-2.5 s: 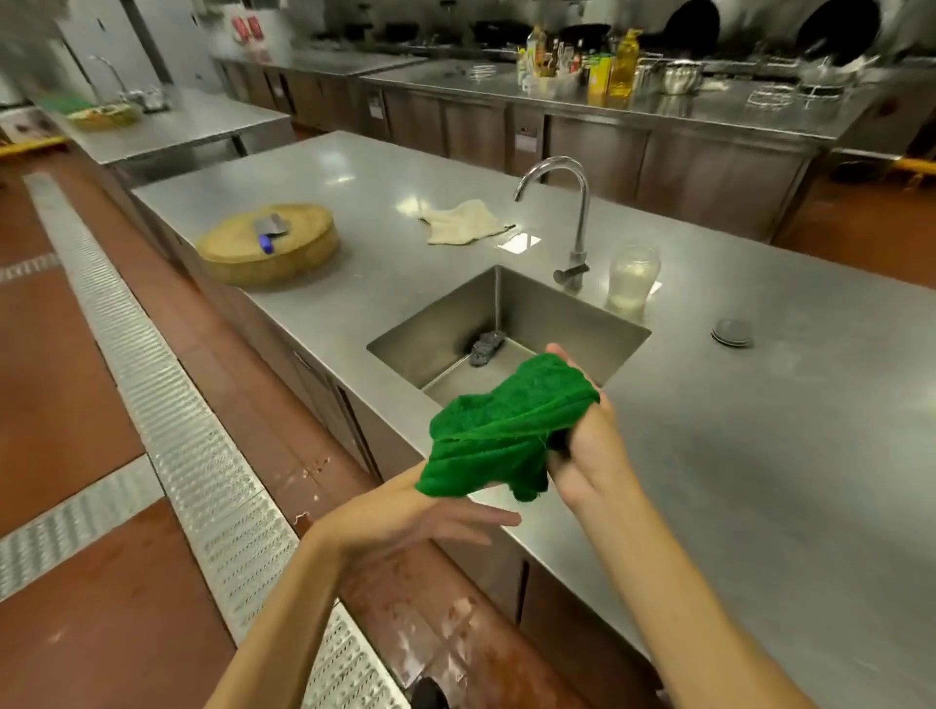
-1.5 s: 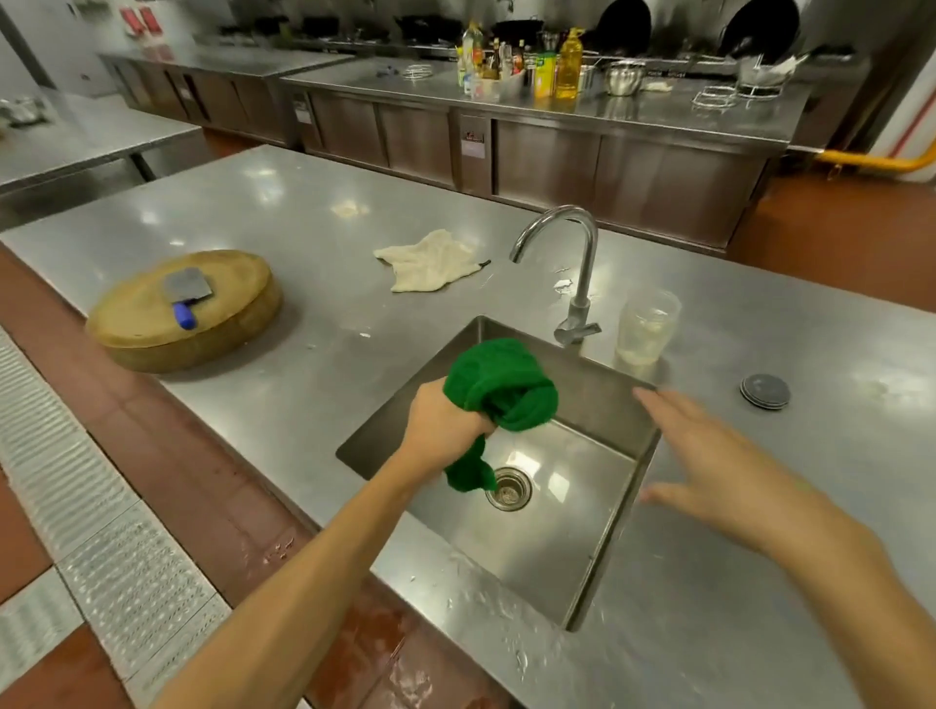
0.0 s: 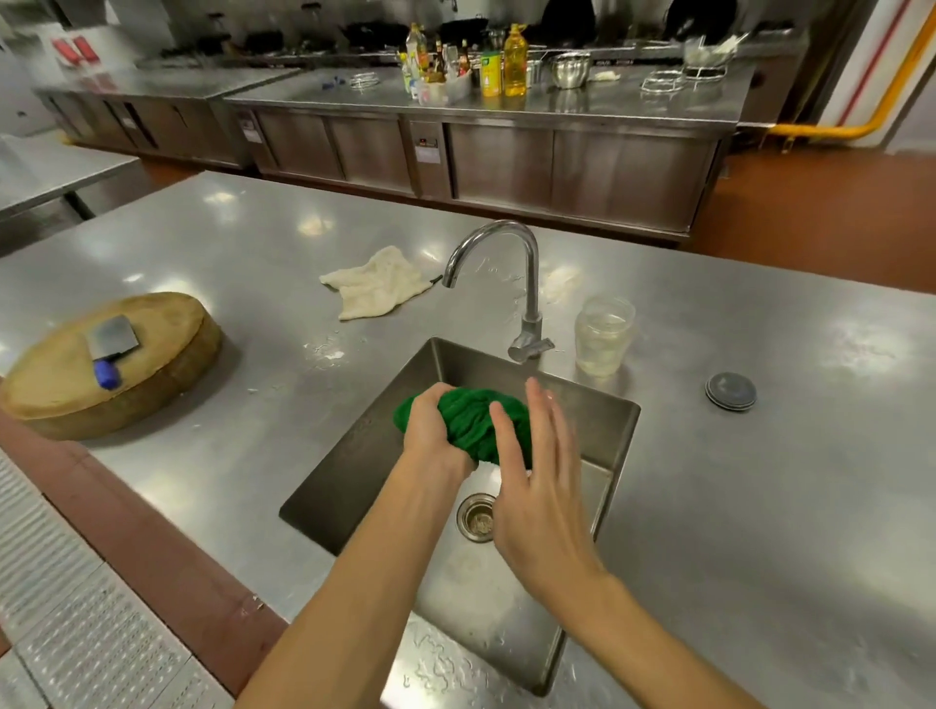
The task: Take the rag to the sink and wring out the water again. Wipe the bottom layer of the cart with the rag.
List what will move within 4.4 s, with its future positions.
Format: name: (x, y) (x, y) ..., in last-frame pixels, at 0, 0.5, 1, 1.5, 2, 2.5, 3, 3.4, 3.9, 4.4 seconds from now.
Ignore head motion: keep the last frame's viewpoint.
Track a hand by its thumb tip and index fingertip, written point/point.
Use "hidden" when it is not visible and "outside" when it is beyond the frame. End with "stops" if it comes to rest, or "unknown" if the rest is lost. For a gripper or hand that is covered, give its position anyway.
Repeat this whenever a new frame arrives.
green rag: (468, 421) (493, 358) (503, 396) (484, 383) (487, 431) outside hidden hidden hidden hidden
left hand: (468, 392)/(479, 398) (519, 355)/(506, 350) (517, 388)/(524, 378) (503, 378)/(511, 356) (472, 393)/(475, 394) (703, 666)/(666, 669) unknown
right hand: (530, 483)/(507, 400) (497, 419)/(505, 412) (472, 467)/(481, 449) (453, 450)/(463, 436) (499, 478)/(527, 435) outside unknown

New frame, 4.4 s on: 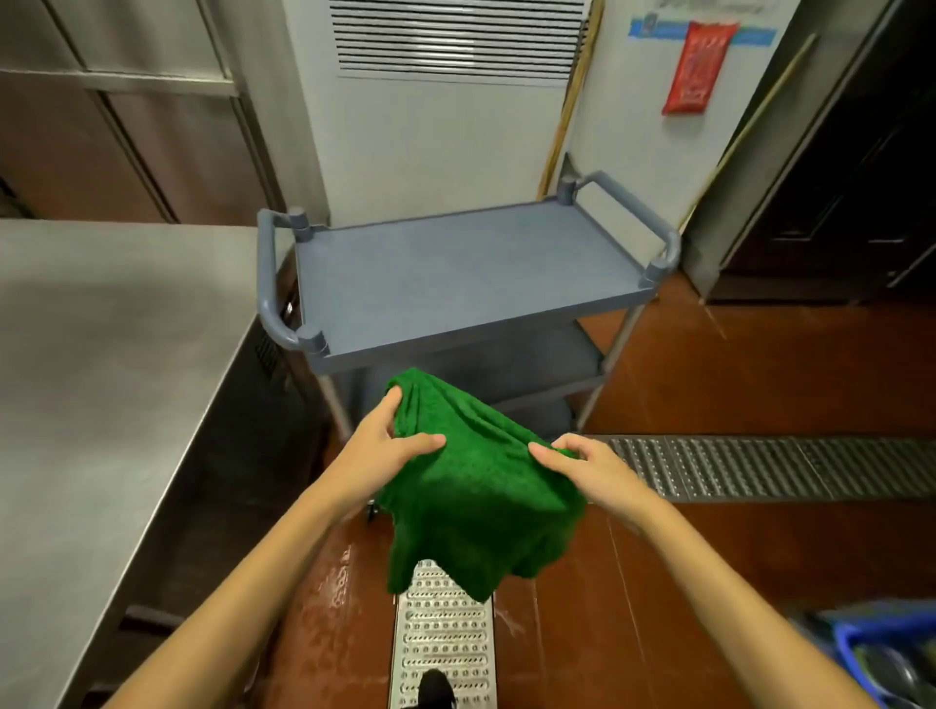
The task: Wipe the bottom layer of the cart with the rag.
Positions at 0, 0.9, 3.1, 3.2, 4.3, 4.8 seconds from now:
green rag: (475, 490) (473, 408) (396, 398) (401, 413) (416, 437) (428, 454)
left hand: (444, 442)/(400, 388) (413, 406)/(404, 398) (380, 424)/(380, 419) (380, 439)/(381, 432) (393, 468)/(393, 465) (397, 483)/(396, 482)
right hand: (528, 446)/(541, 469) (532, 416)/(520, 393) (430, 394)/(427, 390) (434, 416)/(431, 411) (451, 441)/(442, 440) (462, 450)/(458, 455)

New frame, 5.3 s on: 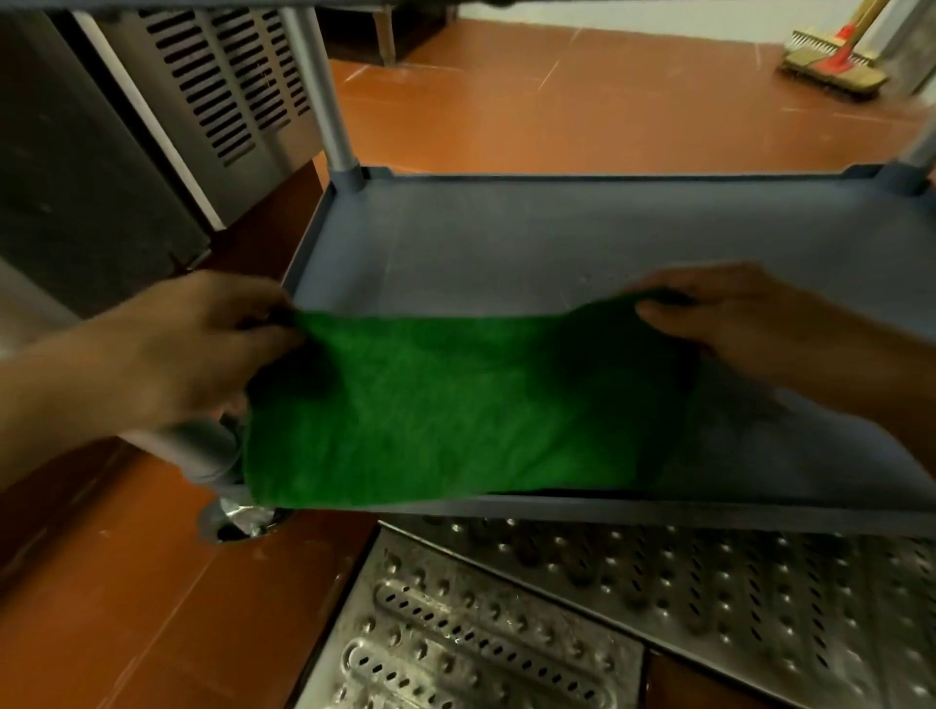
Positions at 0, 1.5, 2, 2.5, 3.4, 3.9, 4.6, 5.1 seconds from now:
green rag: (465, 406) (497, 370) (549, 277) (605, 213) (600, 232) (615, 253) (640, 343) (652, 421)
right hand: (628, 314)/(610, 320) (619, 304)/(608, 315) (696, 216)/(682, 207) (715, 229)/(697, 207) (720, 289)/(688, 248) (748, 325)/(711, 284) (826, 433)/(757, 381) (888, 514)/(788, 465)

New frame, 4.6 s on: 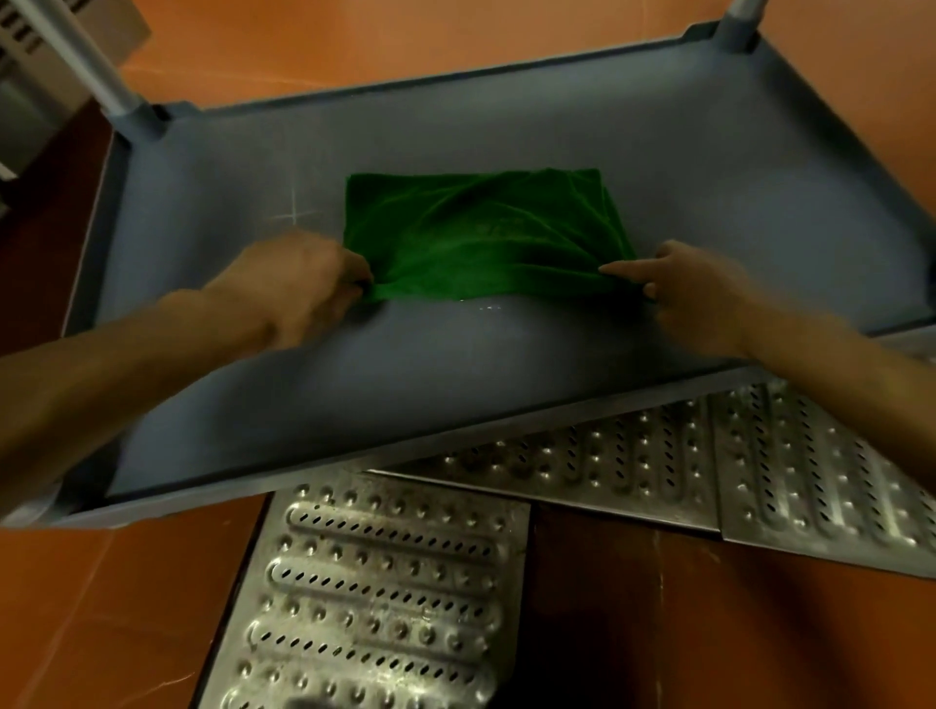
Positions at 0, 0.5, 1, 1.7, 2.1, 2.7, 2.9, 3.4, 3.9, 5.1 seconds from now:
green rag: (483, 237) (489, 310) (485, 389) (472, 339) (485, 356) (488, 429) (486, 417) (458, 359) (487, 328) (478, 188)
left hand: (354, 284)/(365, 282) (347, 387)/(368, 366) (305, 427)/(338, 420) (404, 409)/(389, 339) (409, 401)/(420, 365) (422, 524)/(428, 493) (390, 527)/(422, 464) (364, 439)/(385, 386) (352, 409)/(323, 338) (417, 355)/(411, 344)
right hand: (654, 294)/(599, 257) (692, 353)/(617, 328) (729, 365)/(656, 359) (539, 356)/(541, 291) (577, 351)/(549, 344) (606, 418)/(574, 418) (548, 438)/(541, 380) (407, 374)/(447, 323) (503, 332)/(523, 303) (433, 178)/(461, 157)

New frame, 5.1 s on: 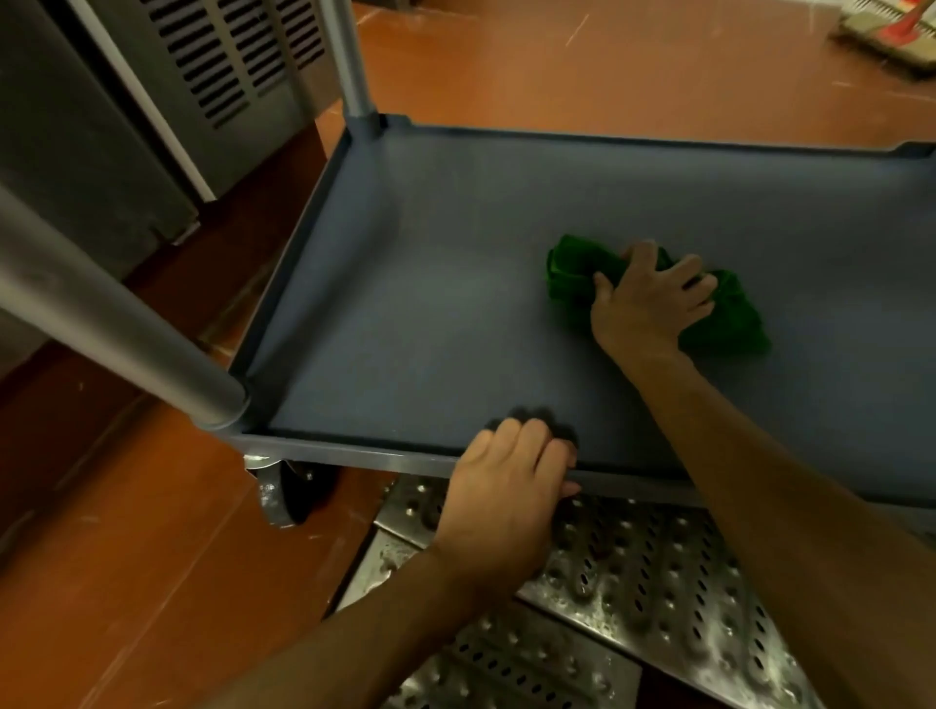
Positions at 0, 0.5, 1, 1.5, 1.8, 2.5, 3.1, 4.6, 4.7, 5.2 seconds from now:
green rag: (651, 295) (406, 304) (442, 382) (483, 310) (475, 228) (380, 271) (463, 369) (614, 355) (719, 356) (817, 375)
right hand: (605, 276)/(638, 260) (361, 324)/(376, 292) (435, 411)/(448, 381) (479, 315)/(487, 288) (471, 224)/(482, 206) (367, 296)/(368, 278) (472, 418)/(460, 403) (607, 397)/(606, 368) (696, 390)/(703, 356) (804, 404)/(825, 347)

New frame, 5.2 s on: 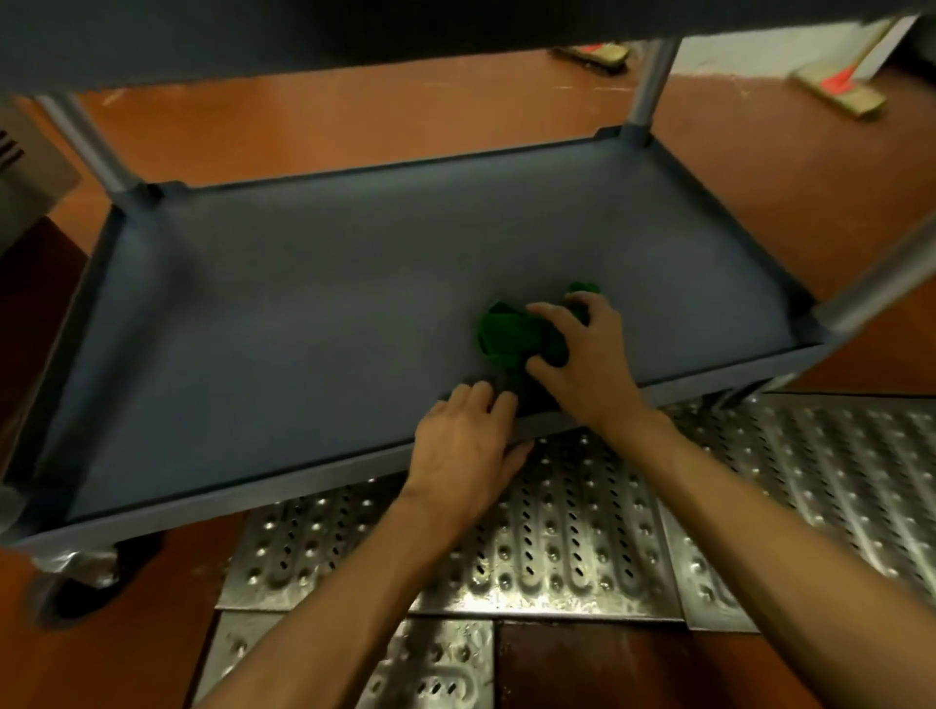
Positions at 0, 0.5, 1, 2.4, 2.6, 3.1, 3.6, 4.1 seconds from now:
green rag: (532, 333) (566, 280) (628, 274) (527, 416) (587, 378) (509, 300) (398, 326) (453, 394)
left hand: (518, 455)/(498, 428) (537, 431)/(501, 429) (504, 498)/(459, 497) (458, 505)/(431, 494) (464, 506)/(431, 495) (471, 502)/(441, 489) (472, 503)/(434, 489) (474, 505)/(429, 496)
right hand: (528, 358)/(534, 310) (568, 286)/(575, 255) (636, 274)/(648, 250) (526, 467)/(532, 430) (580, 408)/(597, 376) (469, 303)/(508, 288) (366, 363)/(387, 328) (454, 441)/(458, 402)

